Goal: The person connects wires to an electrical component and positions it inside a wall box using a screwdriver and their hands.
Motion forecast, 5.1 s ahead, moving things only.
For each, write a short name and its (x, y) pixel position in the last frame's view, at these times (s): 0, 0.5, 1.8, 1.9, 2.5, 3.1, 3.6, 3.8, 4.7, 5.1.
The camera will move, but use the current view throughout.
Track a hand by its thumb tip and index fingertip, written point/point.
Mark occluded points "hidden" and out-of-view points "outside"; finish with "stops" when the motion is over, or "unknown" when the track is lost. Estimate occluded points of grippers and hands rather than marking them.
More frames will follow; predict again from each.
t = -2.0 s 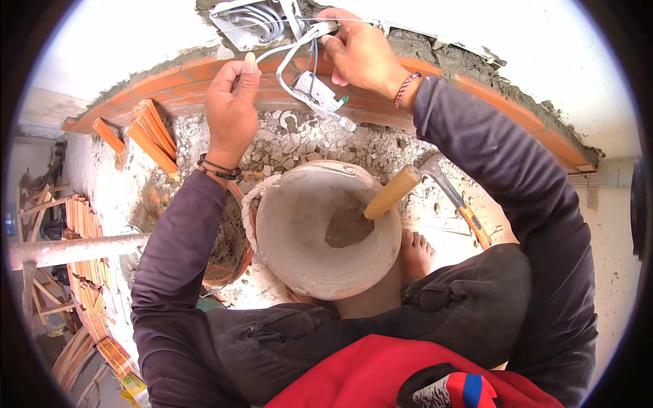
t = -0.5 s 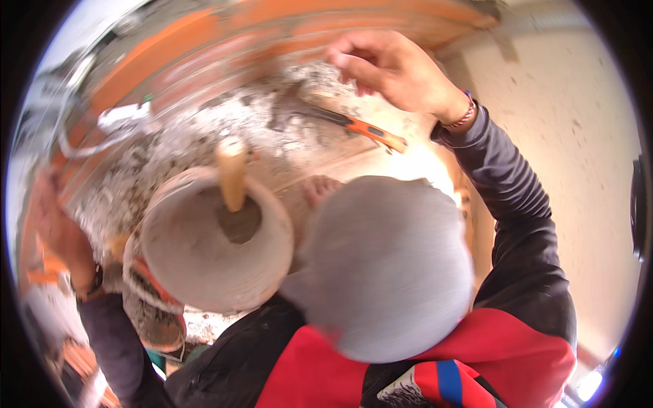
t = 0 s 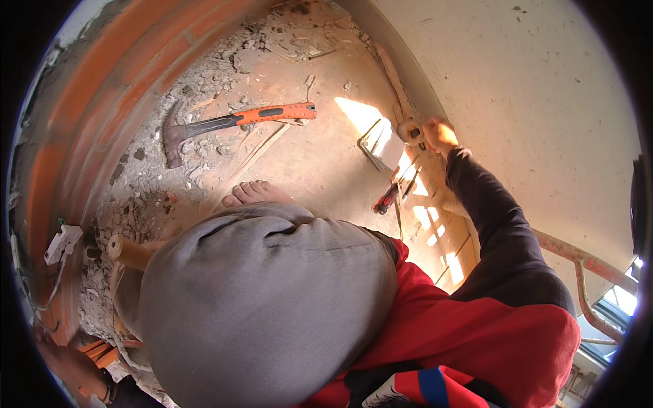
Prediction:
red and black screwdriver: (393, 191) (391, 191) (33, 240) (33, 234) (32, 230) (27, 219) hidden hidden (21, 228) (27, 221)
white socket plate with dark wire: (63, 244) (63, 244) (67, 247) (68, 249) (73, 246) (73, 228) (68, 232) (67, 228) (71, 217) (73, 215)
bundle of gray cables: (27, 272) (27, 272) (29, 242) (27, 245) (27, 259) hidden hidden hidden (29, 272) (37, 286)
right hand: (424, 124)/(425, 130) (398, 170)/(399, 177) (49, 247)/(47, 234) (47, 256)/(41, 243) (44, 259)/(37, 247) (36, 242)/(28, 234) unknown

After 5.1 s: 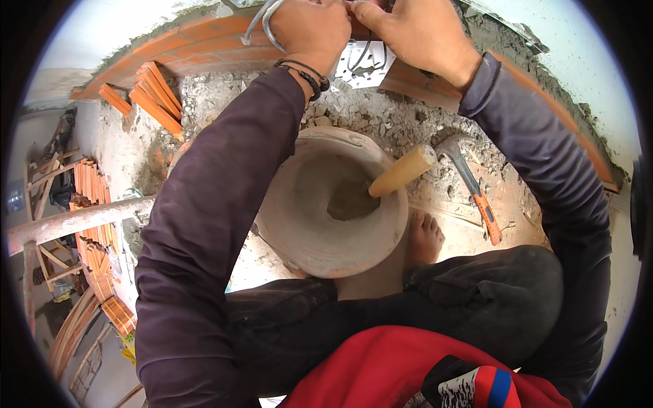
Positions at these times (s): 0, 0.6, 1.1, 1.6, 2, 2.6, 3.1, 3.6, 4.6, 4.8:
red and black screwdriver: (392, 12) (393, 13) (427, 49) (419, 51) (420, 53) (421, 62) (423, 55) (422, 55) stops
white socket plate with dark wire: (364, 62) (362, 62) (347, 55) (344, 53) (352, 52) (354, 50) (351, 51) (341, 64) (350, 56) (355, 52)
bundle of gray cables: (266, 13) (265, 15) (262, 14) (261, 6) (261, 4) (262, 2) (262, 4) (257, 4) outside outside
right hand: (366, 8)/(362, 5) (363, 14)/(360, 13) (435, 55)/(428, 53) (416, 38)/(411, 40) (411, 38)/(406, 42) (408, 36)/(404, 41) (412, 35)/(407, 43) (411, 36)/(406, 46) (408, 27)/(403, 40) (406, 29)/(402, 41)

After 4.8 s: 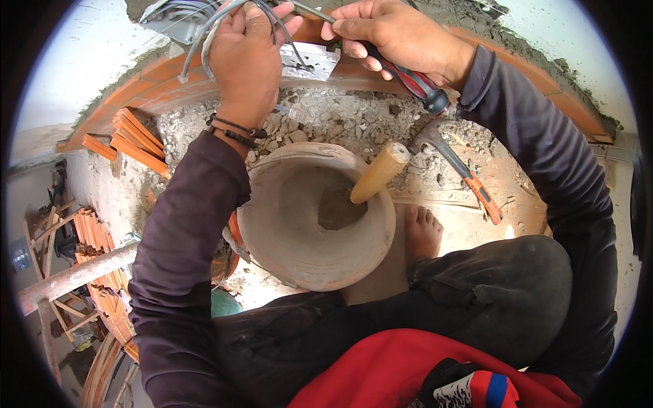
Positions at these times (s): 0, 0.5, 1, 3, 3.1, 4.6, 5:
white socket plate with dark wire: (308, 61) (306, 66) (296, 64) (227, 65) (228, 64) (184, 137) (298, 121)
bundle of gray cables: (212, 23) (216, 21) (232, 16) (237, 35) stops
left hand: (254, 3)/outside (271, 13)/(259, 3) (181, 25)/(191, 16) (179, 53)/(186, 30) (181, 53)/(187, 32) (163, 71)/(171, 52) (283, 56)/(252, 33)
right hand: (352, 25)/(351, 39) (349, 27)/(349, 43) (345, 27)/(345, 46) (346, 28)/(350, 47) (346, 28)/(350, 47) (348, 25)/(359, 43) (339, 30)/(349, 42)

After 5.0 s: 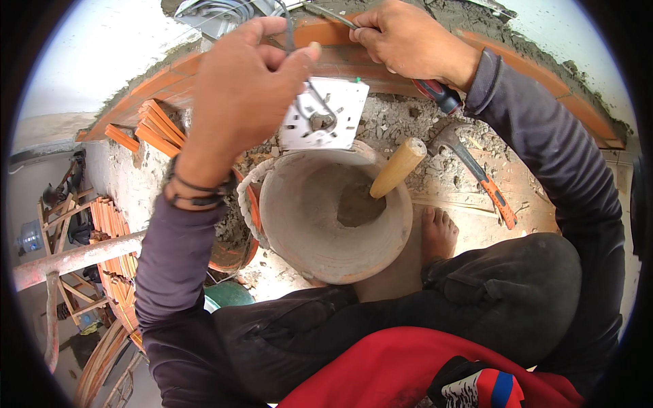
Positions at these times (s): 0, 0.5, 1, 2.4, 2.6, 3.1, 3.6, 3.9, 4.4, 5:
red and black screwdriver: (384, 48) (386, 46) (385, 54) (385, 50) (384, 50) (382, 47) (385, 43) (386, 42) (394, 42) (392, 36)
white socket plate with dark wire: (323, 114) (381, 93) (341, 70) (335, 63) (337, 61) (335, 64) (331, 66) stops
bundle of gray cables: (280, 14) (280, 14) (280, 14) (245, 24) stops
left hand: (311, 54)/(282, 32) (350, 48)/(319, 30) (337, 30)/(309, 25) (294, 7)/(300, 22) (293, 7)/(300, 22) (292, 9)/(302, 27) (291, 10)/(294, 24) (290, 10)/(293, 27) (290, 8)/(296, 34) (291, 10)/(299, 33)
right hand: (361, 33)/(371, 44) (362, 30)/(373, 48) (359, 28)/(374, 53) (364, 33)/(366, 40) (357, 30)/(353, 27) (364, 33)/(354, 26) (363, 26)/(356, 22) (367, 27)/(361, 25) (374, 24)/(369, 26) (376, 17)/(374, 23)

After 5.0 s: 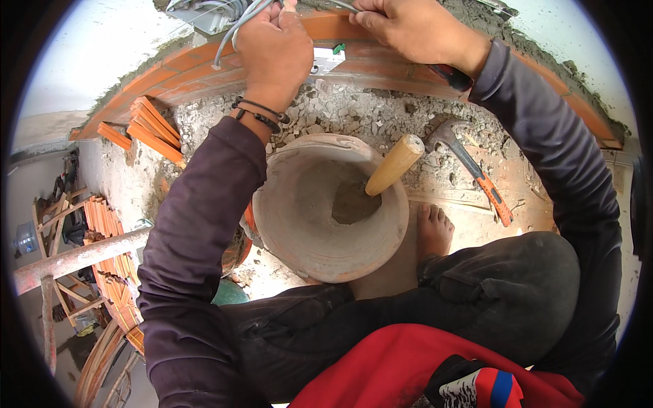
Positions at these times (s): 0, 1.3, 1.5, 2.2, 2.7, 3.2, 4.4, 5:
red and black screwdriver: (390, 31) (387, 35) (390, 36) (390, 39) (389, 40) (387, 42) (390, 40) (385, 48)
bundle of gray cables: (241, 19) (221, 19) stops
left hand: (287, 3)/(294, 28) (294, 1)/(271, 1) (293, 2)/(273, 2) outside/(296, 13) (287, 3)/(290, 13) (280, 2)/(271, 1) outside outside
right hand: (375, 11)/(372, 18) (374, 14)/(378, 27) (371, 14)/(377, 29) (366, 16)/(375, 35) (364, 19)/(375, 41) (362, 19)/(374, 40) (380, 10)/(389, 28) (357, 20)/(366, 36)

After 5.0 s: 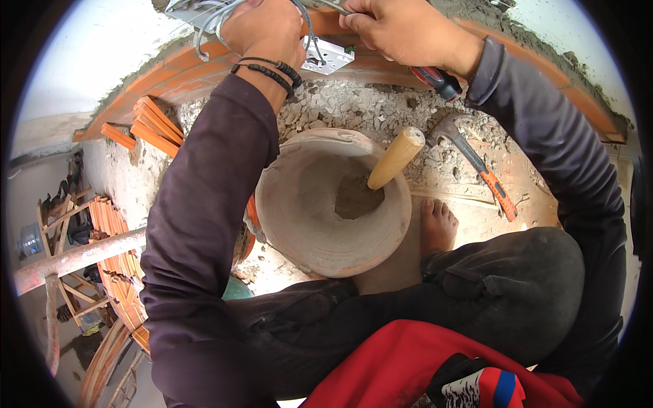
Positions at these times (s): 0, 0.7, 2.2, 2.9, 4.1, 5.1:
red and black screwdriver: (384, 42) (389, 44) (390, 42) (399, 41) (385, 45) (376, 43)
left hand: outside outside outside outside outside/(287, 6) outside/(287, 0)
right hand: (355, 15)/(365, 30) (361, 19)/(370, 32) (374, 8)/(384, 29) (368, 9)/(381, 35) (345, 23)/(359, 48) (333, 34)/(345, 53)

